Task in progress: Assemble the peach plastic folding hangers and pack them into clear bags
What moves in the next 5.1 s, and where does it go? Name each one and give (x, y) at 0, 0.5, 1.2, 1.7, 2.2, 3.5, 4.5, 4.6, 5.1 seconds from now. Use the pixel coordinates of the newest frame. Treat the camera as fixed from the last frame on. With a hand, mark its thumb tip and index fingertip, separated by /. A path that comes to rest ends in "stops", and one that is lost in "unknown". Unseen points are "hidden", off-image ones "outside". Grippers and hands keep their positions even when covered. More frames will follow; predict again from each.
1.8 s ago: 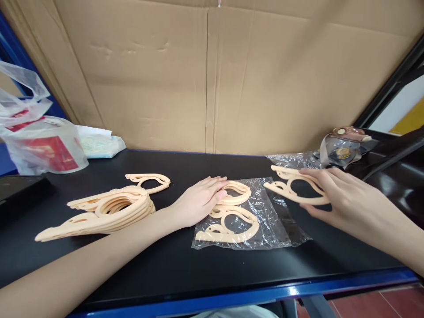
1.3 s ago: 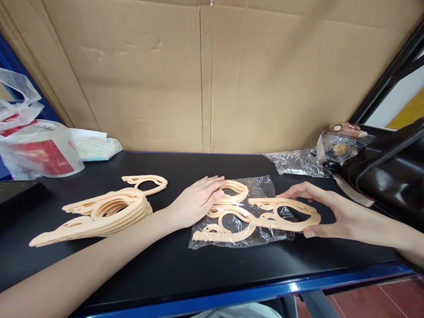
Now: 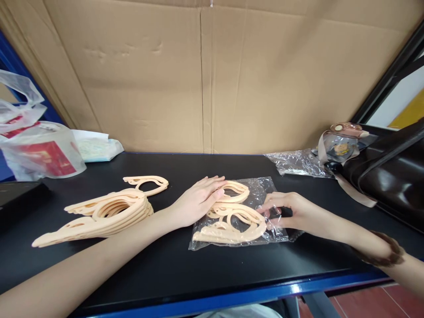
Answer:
peach folding hanger: (237, 223) (228, 228) (224, 226) (223, 226) (221, 226) stops
peach folding hanger: (147, 185) (147, 185) (147, 185) (147, 185) (147, 185) (142, 184) (270, 165) (277, 165) (281, 196)
right hand: (265, 226)/(257, 218) (259, 245)/(241, 215) (254, 240)/(231, 207) (254, 236)/(233, 206) (250, 242)/(230, 207) (150, 203)/(140, 175) (283, 172)/(278, 153) (292, 170)/(285, 153) (302, 197)/(279, 174)

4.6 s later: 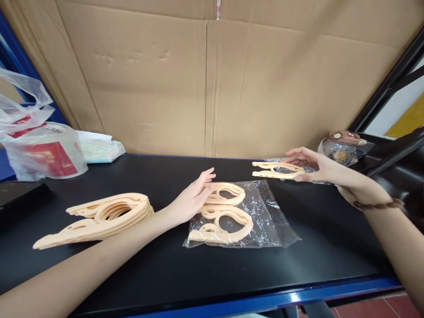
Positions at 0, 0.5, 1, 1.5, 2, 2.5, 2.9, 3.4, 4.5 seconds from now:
peach folding hanger: (278, 170) (282, 201) (246, 197) (233, 203) (226, 205) (224, 207) (225, 204) (225, 223) (233, 218)
clear bag of peach hangers: (237, 216) (237, 216) (237, 216) (237, 216) (237, 216) (237, 216) (235, 215) (228, 227) (234, 213)
left hand: (215, 183)/(214, 170) (213, 181)/(215, 172) (214, 184)/(217, 173) (215, 183)/(216, 174) (215, 184)/(222, 184) (217, 185)/(223, 186) (223, 190)/(234, 198) (219, 186)/(223, 190) (215, 181)/(214, 178)
right hand: (293, 176)/(286, 159) (303, 203)/(280, 180) (266, 211)/(252, 174) (260, 209)/(248, 171) (251, 218)/(241, 175) (247, 216)/(239, 178) (263, 184)/(253, 177) (256, 193)/(252, 177) (259, 188)/(252, 184)

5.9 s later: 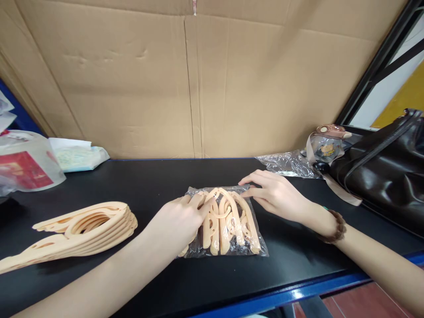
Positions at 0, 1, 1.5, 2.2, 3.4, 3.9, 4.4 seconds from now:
peach folding hanger: (219, 218) (220, 219) (219, 218) (212, 201) hidden hidden hidden
clear bag of peach hangers: (223, 222) (223, 222) (222, 222) (209, 204) (187, 167) stops
clear plastic bag: (288, 164) (288, 164) (288, 164) (288, 164) (285, 165) (263, 182) (243, 202)
left hand: (178, 221)/(209, 200) (184, 217)/(201, 202) (188, 218)/(197, 209) (247, 275)/(246, 237) (221, 230)/(222, 203) (225, 230)/(229, 202) (220, 217)/(219, 217)
right hand: (251, 193)/(241, 199) (246, 199)/(237, 200) (243, 208)/(237, 210) (248, 200)/(235, 201) (272, 177)/(282, 171) (255, 181)/(260, 190) (257, 186)/(255, 188)

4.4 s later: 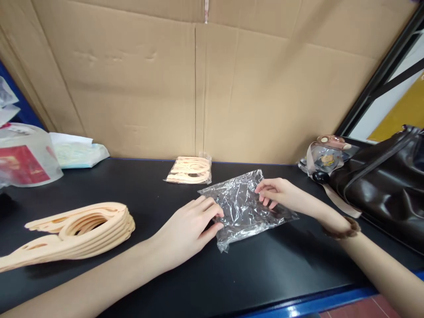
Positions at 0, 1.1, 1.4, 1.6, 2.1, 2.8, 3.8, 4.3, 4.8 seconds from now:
clear plastic bag: (246, 208) (253, 212) (256, 224) (254, 225) (248, 231) (240, 234) (244, 227) (251, 261) (251, 274)
left hand: (222, 221)/(221, 222) (215, 246)/(226, 198) (224, 243)/(231, 198) (228, 248)/(228, 194) (209, 198)/(209, 186) (222, 216)/(214, 191) (221, 215)/(211, 193) (230, 230)/(225, 207) (231, 239)/(227, 212)
right hand: (259, 191)/(257, 193) (252, 205)/(243, 203) (236, 246)/(217, 216) (235, 261)/(214, 210) unknown

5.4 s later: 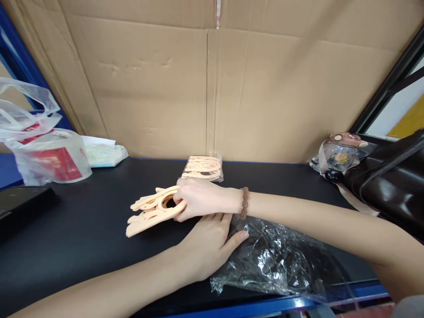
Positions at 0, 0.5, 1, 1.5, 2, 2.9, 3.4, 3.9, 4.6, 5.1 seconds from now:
clear plastic bag: (272, 258) (272, 258) (272, 258) (272, 258) (272, 258) (272, 258) (279, 257) (251, 246) (250, 246) (246, 235)
stack of peach folding hangers: (159, 209) (158, 203) (193, 173) (244, 161) (270, 160) (278, 159) (255, 175) (254, 179) stops
peach folding hanger: hidden hidden (189, 185) (196, 186) (200, 188) (260, 183) (251, 184) hidden hidden hidden
peach folding hanger: hidden hidden hidden hidden hidden hidden hidden hidden (255, 172) (271, 159)
left hand: (247, 231)/(240, 200) (248, 231)/(240, 199) (244, 226)/(234, 202) (226, 201)/(228, 205) (191, 197)/(199, 202) (259, 187)/(267, 186) (249, 235)/(254, 224) (221, 207)/(222, 202) (223, 209)/(226, 198) (220, 204)/(221, 194)
right hand: (177, 216)/(189, 211) (175, 216)/(187, 210) (197, 180)/(189, 179) (237, 172)/(231, 169) (259, 175)/(261, 178) (267, 170)/(276, 174) (254, 190)/(257, 182) (259, 193)/(262, 184) (253, 185)/(257, 180) (270, 166)/(272, 158)

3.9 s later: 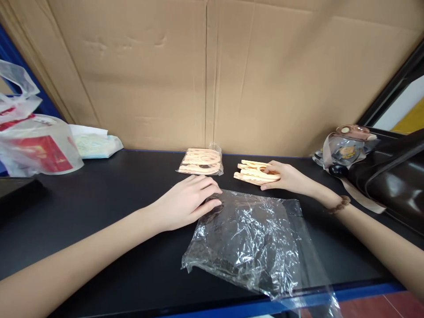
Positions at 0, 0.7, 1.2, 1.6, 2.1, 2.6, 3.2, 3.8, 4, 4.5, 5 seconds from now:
clear plastic bag: (252, 243) (251, 244) (246, 231) (243, 232) (249, 226) (246, 218) (245, 219) (243, 220) (243, 219) (249, 227) (250, 229)
peach folding hanger: hidden (257, 166) (274, 151) (316, 203) (279, 195) (255, 197) (236, 193) (222, 195) (222, 196) (226, 200) (227, 202)
left hand: (219, 202)/(221, 196) (221, 204)/(225, 193) (218, 199)/(220, 188) (217, 192)/(219, 186) (218, 194)/(219, 187) (219, 198)/(218, 187) (222, 213)/(218, 188) (221, 214)/(219, 188) (221, 214)/(220, 188) (223, 224)/(227, 197) (224, 220)/(230, 195)
right hand: (260, 188)/(264, 178) (254, 179)/(258, 174) (273, 159)/(275, 151) (330, 215)/(300, 191) (283, 210)/(271, 184) (260, 211)/(252, 165) (254, 201)/(251, 168) (258, 197)/(248, 170) (257, 195)/(247, 170) (267, 178)/(266, 182) (265, 173)/(264, 156)

